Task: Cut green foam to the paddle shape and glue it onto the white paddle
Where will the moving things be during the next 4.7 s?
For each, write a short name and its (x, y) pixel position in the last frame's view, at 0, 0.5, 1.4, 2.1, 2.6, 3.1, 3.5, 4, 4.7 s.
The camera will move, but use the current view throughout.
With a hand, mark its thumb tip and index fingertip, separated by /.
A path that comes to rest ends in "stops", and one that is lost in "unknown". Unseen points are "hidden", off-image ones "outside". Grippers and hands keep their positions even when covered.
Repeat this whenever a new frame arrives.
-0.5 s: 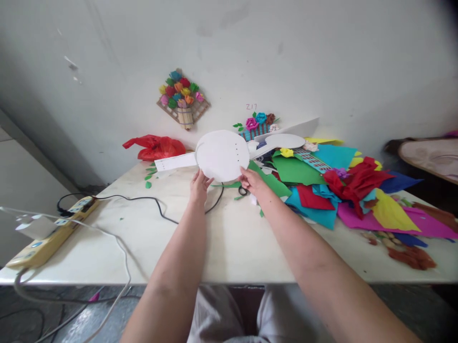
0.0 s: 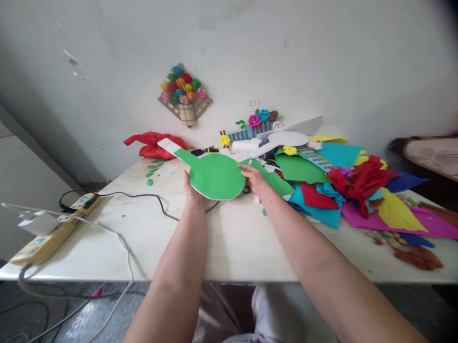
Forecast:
white paddle with green foam face: (215, 175) (219, 171) (219, 160) (220, 158) (222, 159) (223, 155) (222, 157) (225, 161) (225, 166)
left hand: (187, 168)/(202, 165) (194, 166)/(199, 166) (206, 167)/(208, 174) (216, 172)/(213, 171) (222, 178)/(217, 175) (222, 178)/(216, 175) (222, 178)/(215, 175) (225, 181)/(220, 168) (226, 180)/(223, 171)
right hand: (242, 173)/(240, 166) (239, 168)/(239, 164) (228, 179)/(231, 172) (228, 175)/(229, 173) (231, 174)/(232, 173) (230, 172)/(234, 172) (233, 171)/(234, 171) (238, 170)/(238, 169) (239, 174)/(233, 173)

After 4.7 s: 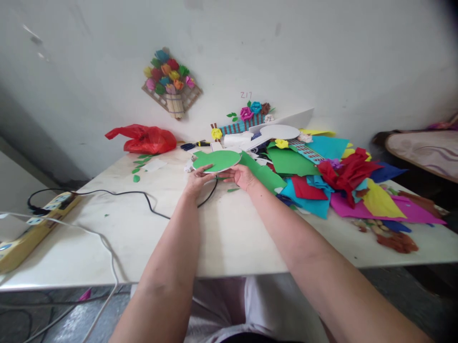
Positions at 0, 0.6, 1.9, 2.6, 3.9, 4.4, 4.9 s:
white paddle with green foam face: (216, 160) (216, 161) (216, 161) (215, 161) (215, 161) (215, 160) (218, 150)
right hand: (231, 168)/(224, 167) (231, 169)/(224, 169) (228, 171)/(222, 172) (222, 172)/(219, 172) (233, 167)/(230, 164) (233, 164)/(233, 163) (229, 164)/(232, 161)

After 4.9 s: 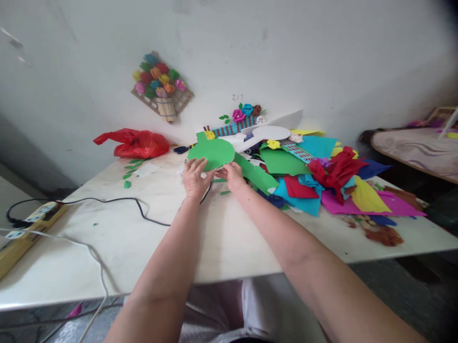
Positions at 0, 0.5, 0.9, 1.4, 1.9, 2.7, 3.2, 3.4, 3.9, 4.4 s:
white paddle with green foam face: (211, 152) (209, 157) (208, 158) stops
left hand: (215, 170)/(208, 162) (216, 173)/(219, 170) (215, 173)/(218, 171) (213, 173)/(213, 174) stops
right hand: (222, 166)/(225, 163) (220, 172)/(220, 168) stops

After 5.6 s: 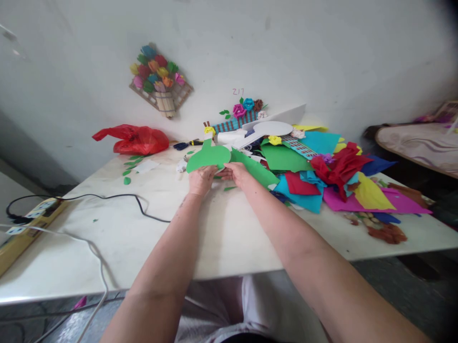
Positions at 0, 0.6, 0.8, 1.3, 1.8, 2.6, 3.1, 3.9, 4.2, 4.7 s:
white paddle with green foam face: (209, 156) (210, 150) (212, 147) (215, 152) (214, 156) (212, 158) stops
left hand: (214, 170)/(217, 170) (213, 168)/(216, 168) (210, 166)/(200, 156) (209, 167)/(196, 153) (205, 170)/(207, 165) (198, 169)/(200, 166) (198, 169)/(201, 166) (204, 167)/(203, 169) (219, 171)/(217, 167) (218, 172)/(218, 168)

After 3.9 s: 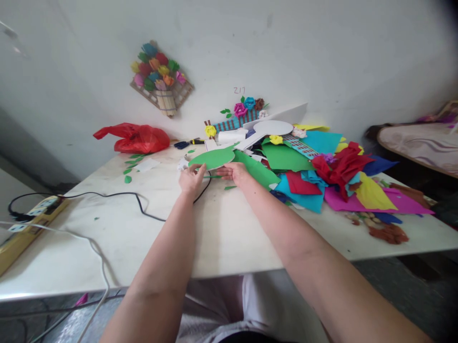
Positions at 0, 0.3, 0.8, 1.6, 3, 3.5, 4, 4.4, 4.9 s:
left hand: (205, 166)/(204, 168) (220, 170)/(218, 166) (218, 171)/(218, 167) (213, 163)/(210, 169) (202, 167)/(204, 169) (198, 167)/(201, 168) stops

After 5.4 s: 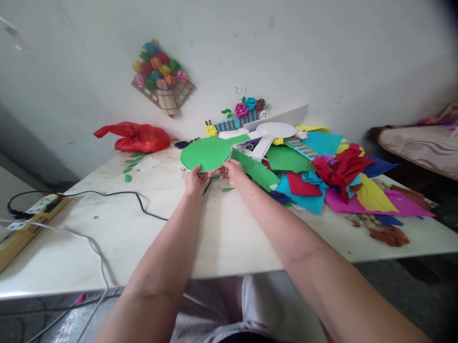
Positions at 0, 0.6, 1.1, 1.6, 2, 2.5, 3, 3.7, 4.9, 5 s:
white paddle with green foam face: (208, 153) (206, 153) (205, 153) (204, 151) (201, 150) (199, 149) (199, 151) (194, 159) (196, 152) (194, 153)
left hand: (200, 167)/(200, 165) (201, 166)/(201, 163) (203, 167)/(204, 164) (203, 166)/(206, 165) (204, 165)/(208, 163) (202, 164)/(207, 164) (201, 164)/(204, 163) (169, 165)/(176, 172) (190, 163)/(186, 158) (187, 164)/(182, 159)
right hand: (221, 164)/(221, 162) (219, 163)/(220, 161) (221, 162)/(220, 160) (222, 160)/(220, 158) (219, 161)/(216, 153) (213, 164)/(209, 159) (218, 157)/(217, 161) (212, 169)/(213, 172) (223, 152)/(223, 154) (228, 150)/(226, 154)

